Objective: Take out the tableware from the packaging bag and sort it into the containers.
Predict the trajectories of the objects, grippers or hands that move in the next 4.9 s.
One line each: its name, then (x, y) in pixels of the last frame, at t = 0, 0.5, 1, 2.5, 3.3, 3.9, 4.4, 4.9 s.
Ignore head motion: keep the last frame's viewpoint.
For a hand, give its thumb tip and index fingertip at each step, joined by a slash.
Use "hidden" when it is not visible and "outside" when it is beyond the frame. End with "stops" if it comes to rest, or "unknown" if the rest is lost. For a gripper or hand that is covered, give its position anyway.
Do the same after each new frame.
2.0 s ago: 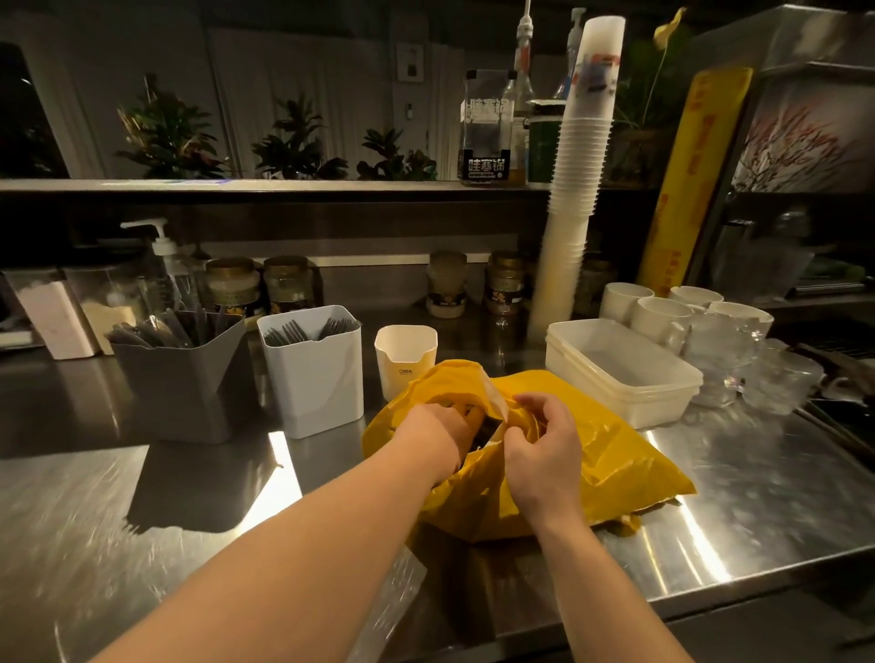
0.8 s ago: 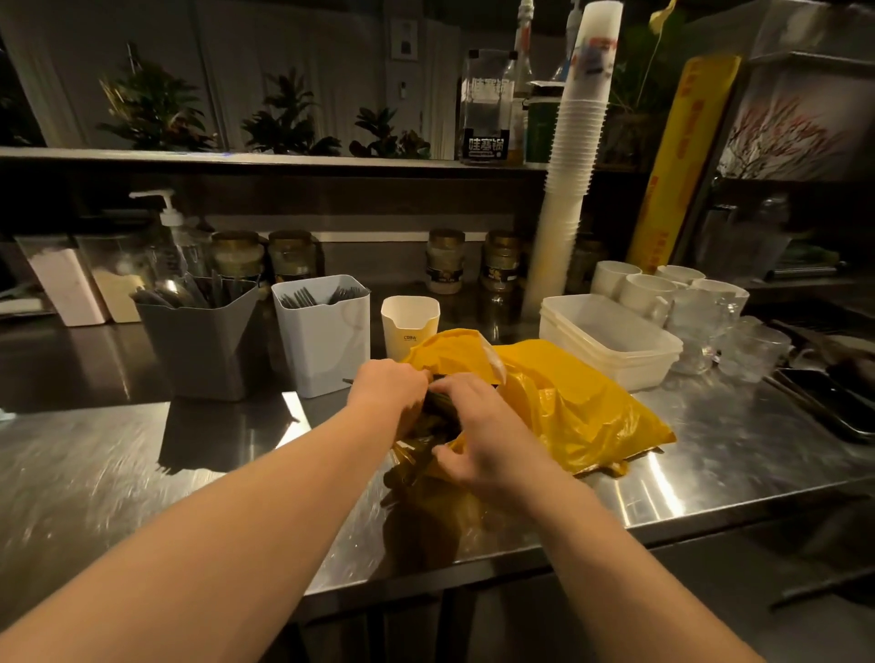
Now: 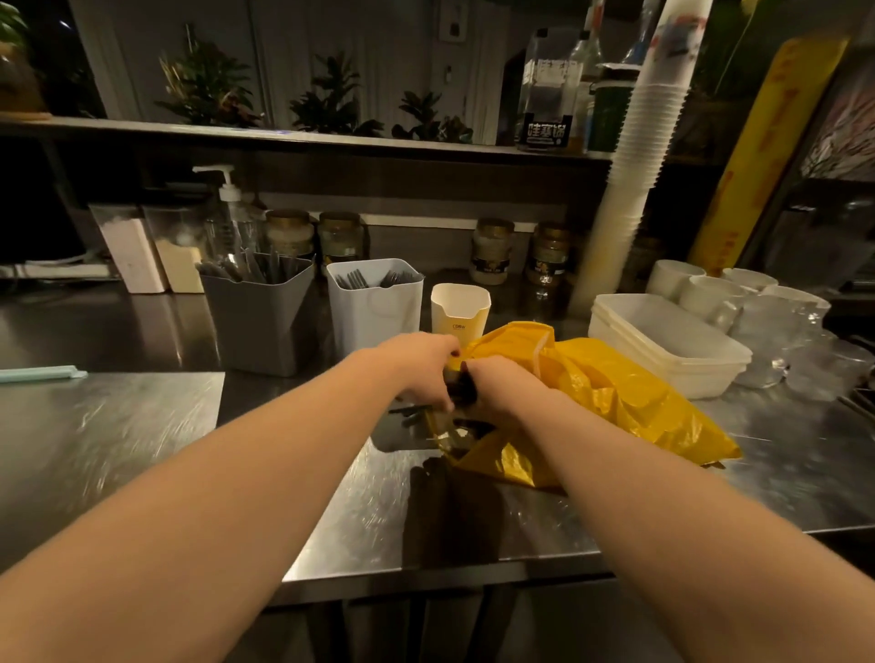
bunch of black plastic cutlery: (461, 387) (468, 337) (494, 335) (488, 365) (371, 343) (359, 365) (346, 342) (255, 285)
black plastic knife: hidden hidden hidden hidden hidden hidden (359, 283) (278, 240)
left hand: (455, 403)/(459, 358) (398, 404)/(395, 383) (428, 358)/(427, 352) (479, 406)/(458, 354) (372, 327)/(406, 333) (354, 338)/(386, 336) (352, 312)/(359, 305) (267, 254)/(265, 248)
right hand: (460, 411)/(458, 394) (473, 367)/(466, 355) (486, 358)/(478, 354) (454, 343)/(465, 339) (365, 355)/(364, 302) (338, 379)/(332, 315) (361, 283)/(352, 282) (265, 229)/(268, 222)

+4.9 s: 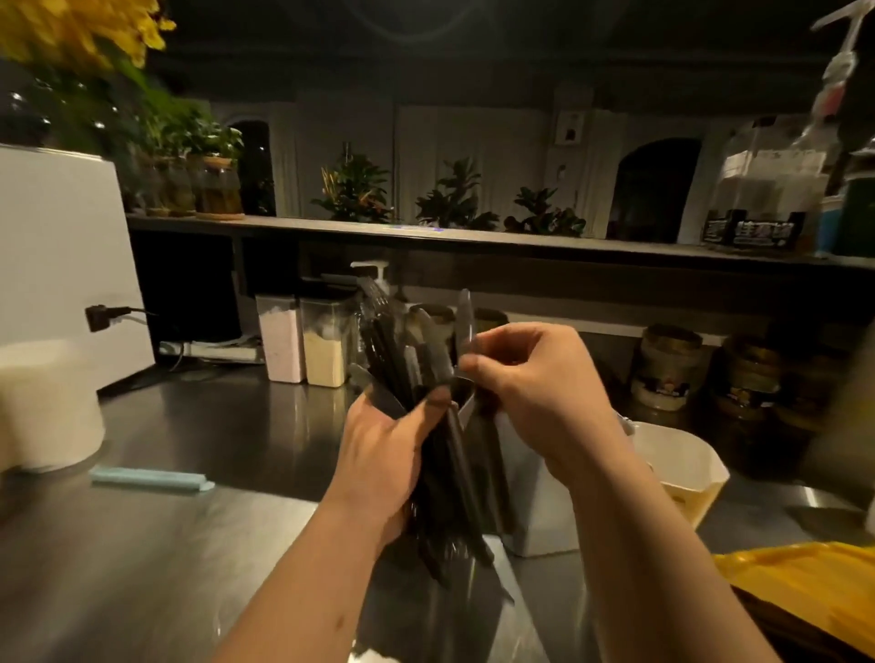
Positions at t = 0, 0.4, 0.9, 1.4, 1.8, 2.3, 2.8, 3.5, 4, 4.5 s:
bunch of black plastic cutlery: (427, 431) (387, 437) (386, 436) (392, 445) (381, 444) (364, 435) (372, 449) (374, 436) (397, 448) (436, 473)
black plastic knife: (468, 376) (466, 357) hidden hidden hidden hidden hidden hidden hidden hidden
few black plastic forks: hidden hidden hidden (459, 416) (479, 334) (440, 361) (436, 378) (483, 433) (521, 378) (591, 325)
left hand: (449, 392)/(441, 378) (402, 394)/(406, 396) (410, 406)/(419, 416) (416, 413)/(418, 413) (395, 401)/(413, 424) (378, 397)/(393, 403) (375, 408)/(378, 413) (397, 399)/(396, 407) (421, 403)/(428, 424) (456, 420)/(462, 443)
right hand: (454, 361)/(458, 351) (466, 315)/(472, 318) (438, 356)/(462, 337) (447, 360)/(454, 371) (553, 295)/(548, 295) (498, 336)/(502, 337) (492, 361)/(498, 357) (494, 444)/(486, 436) (471, 371)/(478, 383) (593, 294)/(578, 292)

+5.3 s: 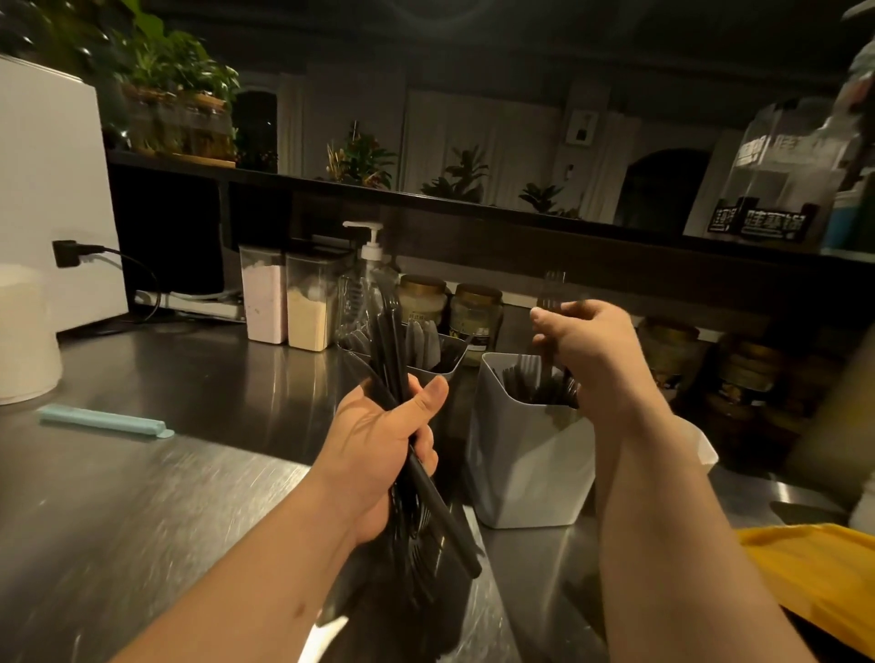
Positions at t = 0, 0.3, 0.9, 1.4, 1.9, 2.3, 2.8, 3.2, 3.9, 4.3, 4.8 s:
bunch of black plastic cutlery: (405, 437) (389, 428) (357, 425) (393, 420) (406, 432) (409, 429) (411, 406) (389, 402) (402, 384) (418, 407) (413, 528)
black plastic knife: hidden hidden (467, 304) (476, 286) hidden hidden hidden hidden hidden hidden hidden
black plastic fork: hidden hidden hidden hidden (442, 313) (572, 295) (506, 374) (506, 374) hidden hidden hidden
black plastic knife: hidden hidden hidden hidden hidden hidden (447, 344) (523, 294) hidden hidden hidden
left hand: (445, 382)/(428, 397) (422, 359)/(415, 391) (357, 333)/(381, 381) (428, 364)/(419, 392) (458, 394)/(456, 399) (453, 393)/(461, 394) (427, 391)/(419, 369) (404, 388)/(393, 376) (424, 385)/(414, 353) (419, 419)/(402, 353) (450, 529)/(503, 470)
right hand: (530, 312)/(547, 311) (448, 335)/(462, 325) (458, 327)/(452, 304) (455, 296)/(465, 283) (433, 278)/(437, 290) (602, 253)/(648, 227) (467, 268)/(470, 304) (607, 196)/(583, 229) (478, 243)/(448, 270) (447, 412)/(414, 357) (469, 529)/(460, 496)

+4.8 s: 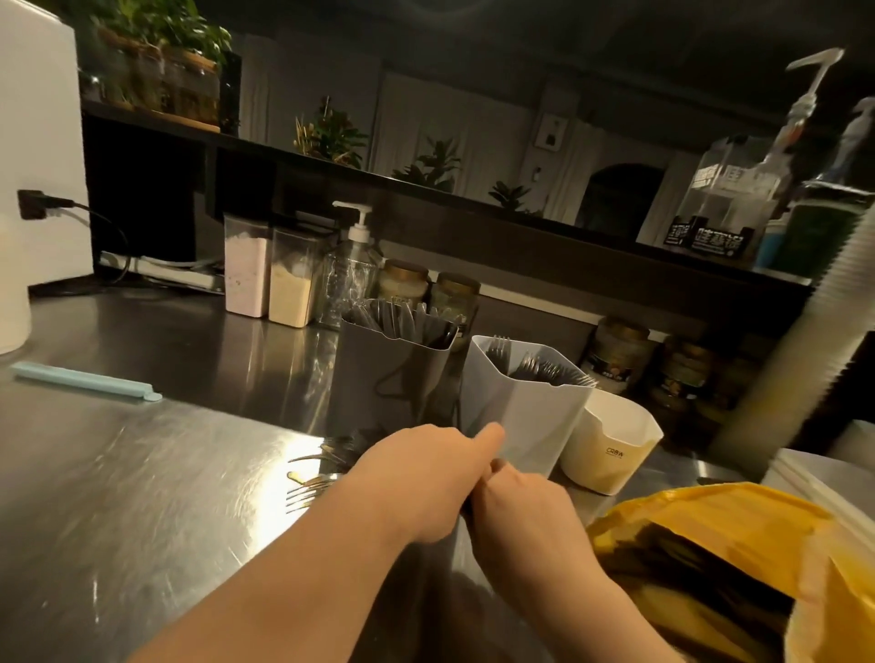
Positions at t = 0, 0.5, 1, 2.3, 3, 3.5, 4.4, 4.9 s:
bunch of black plastic cutlery: (410, 485) (533, 428) (527, 419) (505, 448) (465, 398) (486, 412) (466, 422) (406, 366)
few black plastic forks: hidden hidden hidden (562, 424) (653, 310) (555, 363) hidden hidden
few black plastic knives: hidden hidden hidden hidden hidden hidden (516, 392) (533, 267)
left hand: (444, 486)/(492, 436) (560, 470)/(573, 464) (555, 444)/(562, 432) (541, 460)/(535, 443) (479, 403)/(480, 425) (493, 406)/(515, 410) (506, 410)/(513, 407) (418, 353)/(431, 372)
right hand: (461, 486)/(450, 460) (479, 512)/(460, 505) (471, 509)/(519, 535) (547, 432)/(525, 428) (659, 300)/(642, 295) (564, 357)/(584, 342) (520, 387)/(512, 385) (538, 252)/(530, 258)

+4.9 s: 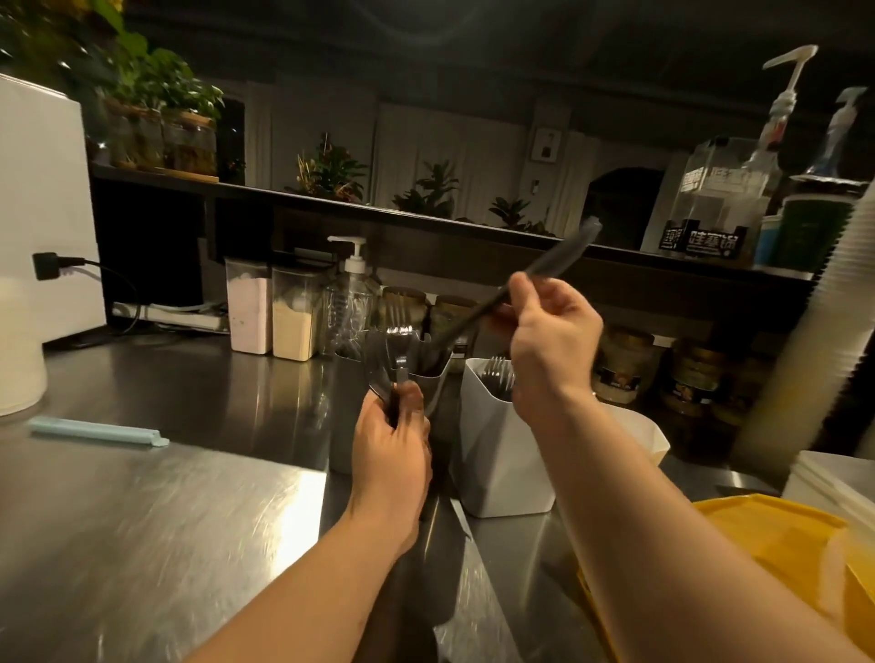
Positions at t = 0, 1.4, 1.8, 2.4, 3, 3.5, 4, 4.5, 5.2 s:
yellow plastic packaging bag: (772, 574) (772, 574) (772, 574) (772, 574) (772, 574) (772, 574) (772, 574) outside outside
bunch of black plastic cutlery: (396, 396) (448, 450) (488, 463) (500, 469) (504, 453) (602, 286) (531, 386) hidden hidden
left hand: (408, 382)/(423, 401) (452, 419)/(465, 457) (486, 435)/(488, 451) (500, 436)/(512, 452) (501, 444)/(516, 461) (475, 413)/(483, 438) (525, 479)/(518, 498) outside/(726, 605) (740, 612)/(711, 569)
right hand: (516, 275)/(509, 282) (500, 438)/(494, 439) (501, 440)/(490, 434) (515, 431)/(499, 424) (503, 428)/(491, 431) (629, 259)/(612, 258) (561, 383)/(567, 369) (744, 523)/(724, 487) (755, 521)/(744, 471)

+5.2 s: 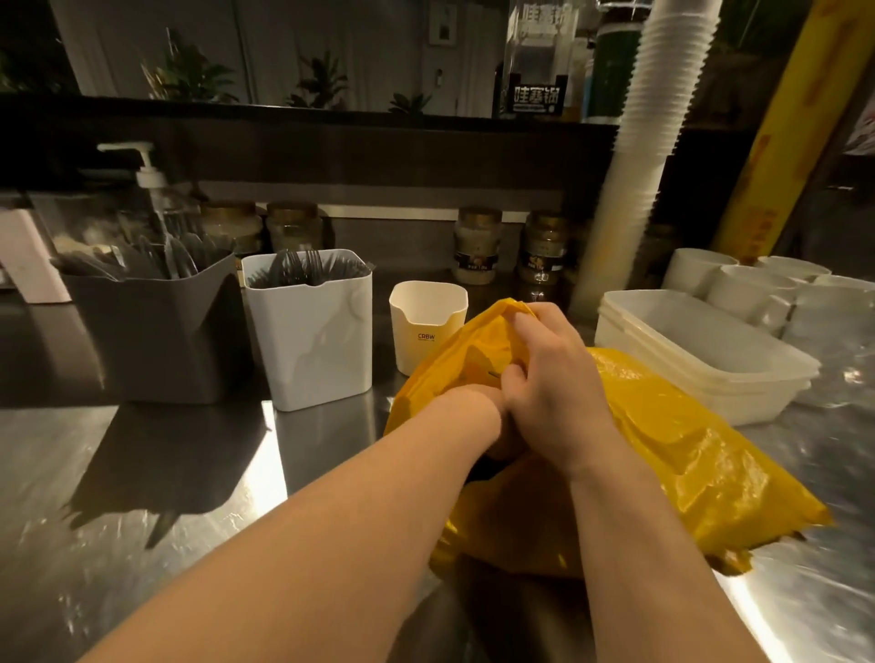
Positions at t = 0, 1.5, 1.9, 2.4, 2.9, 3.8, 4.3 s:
yellow plastic packaging bag: (622, 451) (593, 459) stops
bunch of black plastic cutlery: hidden (389, 427) (375, 419) (486, 248) (473, 303) (436, 325) (470, 333)
black plastic knife: hidden hidden hidden hidden (419, 190) (260, 227) (149, 232)
black plastic knife: hidden hidden hidden hidden (451, 232) (316, 261) (314, 328)
left hand: (512, 433)/(504, 405) (350, 440)/(353, 422) (350, 430)/(358, 405) (345, 340)/(343, 328) (426, 430)/(400, 360) (322, 276)/(330, 267) (161, 276)/(200, 283)
right hand: (505, 353)/(500, 311) (361, 470)/(380, 397) (395, 439)/(374, 418) (415, 285)/(425, 293) (415, 313)/(425, 325) (381, 340)/(394, 355) (424, 325)/(422, 334)

